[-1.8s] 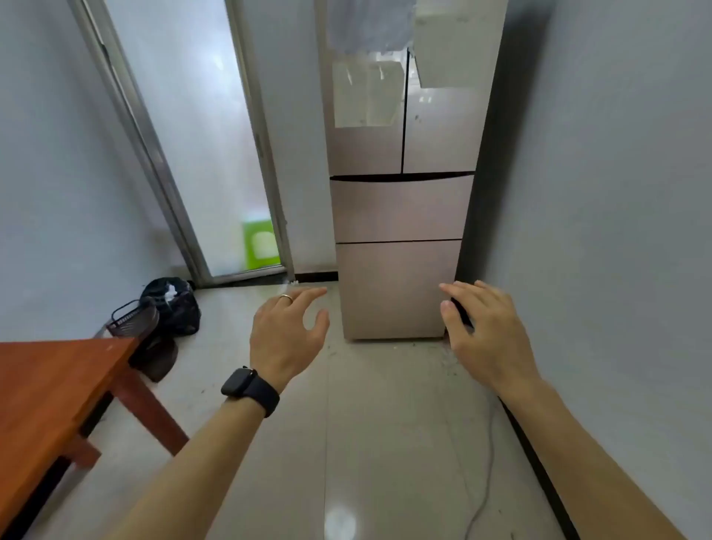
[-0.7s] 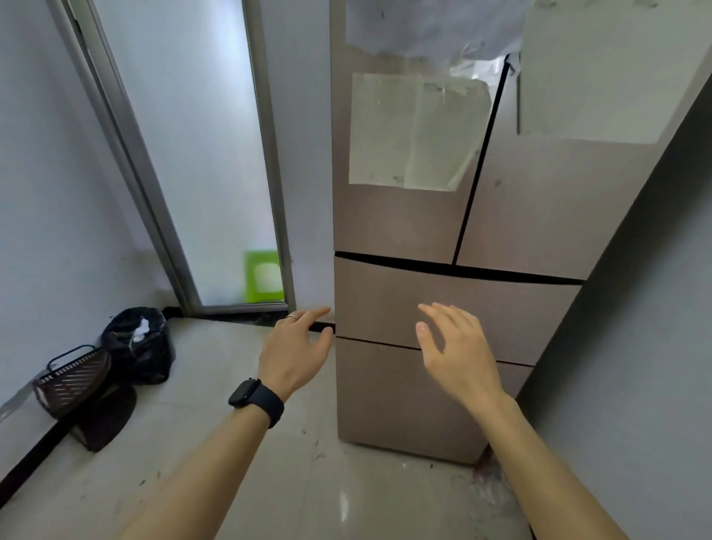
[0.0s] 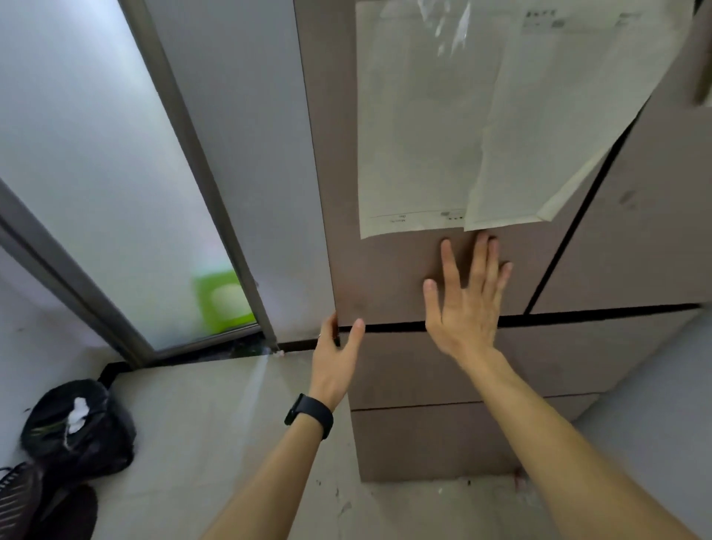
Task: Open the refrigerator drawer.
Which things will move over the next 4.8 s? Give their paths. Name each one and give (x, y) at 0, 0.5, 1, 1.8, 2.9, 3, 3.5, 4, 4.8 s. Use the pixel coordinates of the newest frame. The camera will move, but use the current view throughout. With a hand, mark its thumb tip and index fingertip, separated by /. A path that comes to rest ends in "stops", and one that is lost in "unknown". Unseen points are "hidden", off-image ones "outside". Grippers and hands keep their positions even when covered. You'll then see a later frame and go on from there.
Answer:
refrigerator middle door: (512, 362) (516, 364) (525, 387) outside outside outside outside outside outside
clear plastic refrigerator drawer: hidden hidden hidden hidden (532, 347) (532, 347) (532, 347) (532, 347) (496, 333)
left hand: (358, 320)/(343, 310) (357, 319)/(342, 320) (390, 370)/(388, 337) (598, 324)/(643, 290) (585, 323)/(629, 283) (588, 322)/(631, 282) (593, 324)/(636, 286) (522, 292)/(565, 270) (518, 294)/(563, 271)
right hand: (433, 280)/(454, 237) (429, 277)/(452, 241) (458, 340)/(477, 322) (642, 422)/(656, 384) outside outside outside (539, 375)/(536, 364) (497, 321)/(480, 318)

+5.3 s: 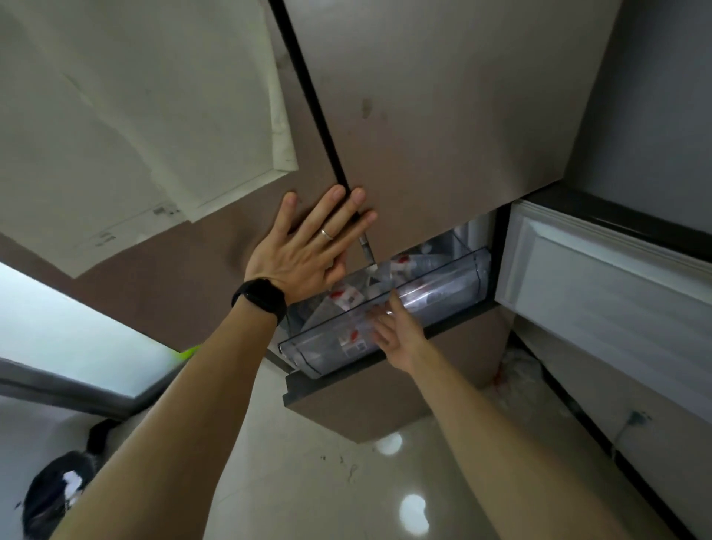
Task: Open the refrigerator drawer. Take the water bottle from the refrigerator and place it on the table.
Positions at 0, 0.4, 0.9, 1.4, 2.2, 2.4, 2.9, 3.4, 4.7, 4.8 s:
clear plastic refrigerator drawer: (386, 306) (395, 333) (407, 353) (397, 355) stops
water bottle with red label: hidden (346, 395) (346, 395) (346, 395) (315, 314) (304, 320) (247, 368) (269, 384) hidden hidden
water bottle with red label: hidden (368, 385) (368, 385) (368, 385) (355, 375) (353, 376) (383, 358) (371, 351) outside outside
left hand: (347, 251)/(371, 210) (346, 251)/(370, 209) (349, 248)/(370, 213) (368, 329)/(376, 290) (388, 327)/(385, 321) (377, 333)/(365, 322) (336, 332)/(326, 315) (367, 384)/(345, 339) outside outside
right hand: (389, 292)/(375, 304) (401, 343)/(398, 352) (421, 390)/(417, 393) (425, 415)/(425, 417) (368, 344)/(387, 342) (365, 362)/(389, 335) (392, 370)/(385, 324) (360, 386)/(372, 322) outside outside

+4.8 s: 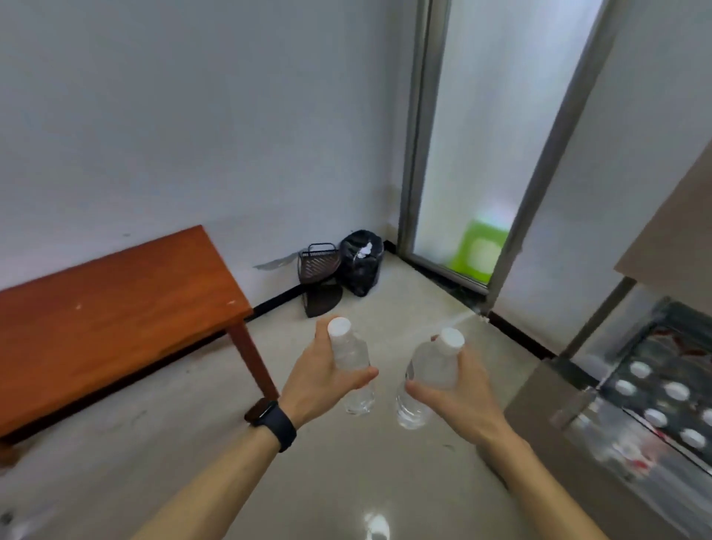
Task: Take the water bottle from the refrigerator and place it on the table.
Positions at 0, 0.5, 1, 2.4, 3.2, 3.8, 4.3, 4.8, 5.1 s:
water bottle with red label: (350, 366) (7, 463) outside outside outside outside outside outside outside
water bottle with red label: (428, 379) (22, 461) outside outside outside outside outside outside outside
left hand: (378, 371)/(344, 327) outside outside outside outside outside outside outside outside
right hand: (406, 385)/(432, 343) (17, 476)/(52, 416) outside outside outside outside outside outside outside

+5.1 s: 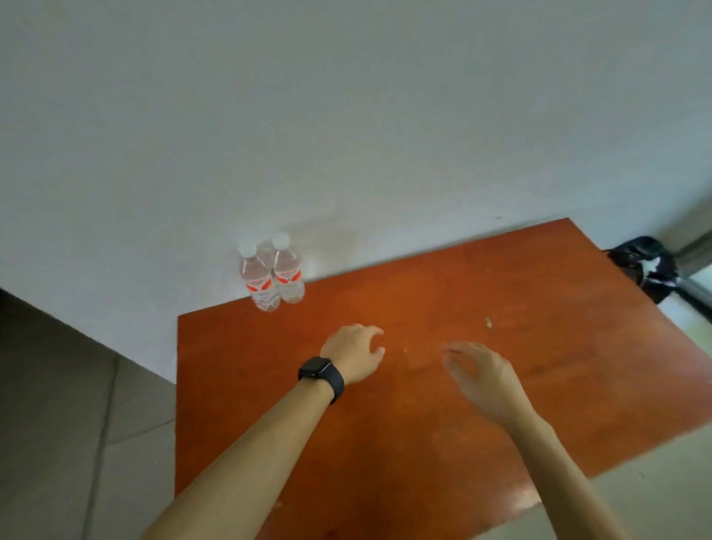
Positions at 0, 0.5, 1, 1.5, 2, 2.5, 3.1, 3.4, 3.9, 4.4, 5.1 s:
left hand: (384, 344)/(382, 329) outside unknown
right hand: (445, 357)/(441, 347) outside unknown

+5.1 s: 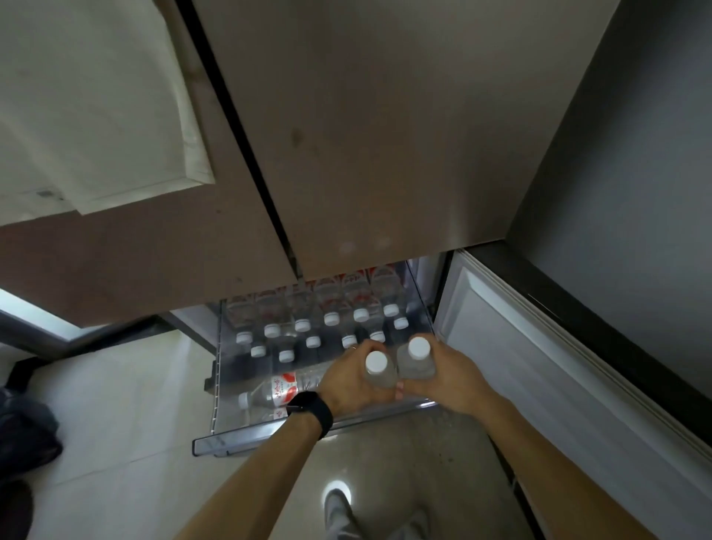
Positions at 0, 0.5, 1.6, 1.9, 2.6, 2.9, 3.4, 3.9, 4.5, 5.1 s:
water bottle with red label: (415, 362) (419, 347) hidden hidden hidden hidden hidden hidden hidden hidden
water bottle with red label: (379, 373) (353, 361) hidden hidden hidden hidden hidden hidden hidden hidden
left hand: (407, 394)/(389, 355) (378, 368)/(358, 338) unknown
right hand: (394, 382)/(405, 344) (395, 371)/(410, 323) unknown

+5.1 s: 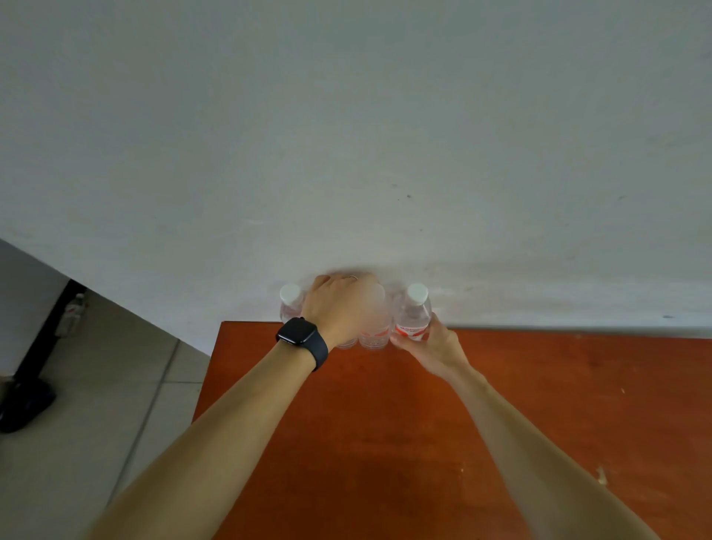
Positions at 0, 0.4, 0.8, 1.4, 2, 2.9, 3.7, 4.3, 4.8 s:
water bottle with red label: (375, 317) (375, 317) (376, 327) (393, 382) hidden hidden hidden hidden hidden
left hand: (386, 302)/(372, 287) (387, 306)/(371, 286) (378, 324)/(372, 297) outside unknown
right hand: (390, 334)/(410, 311) (396, 349)/(421, 316) (428, 372)/(443, 340) outside unknown

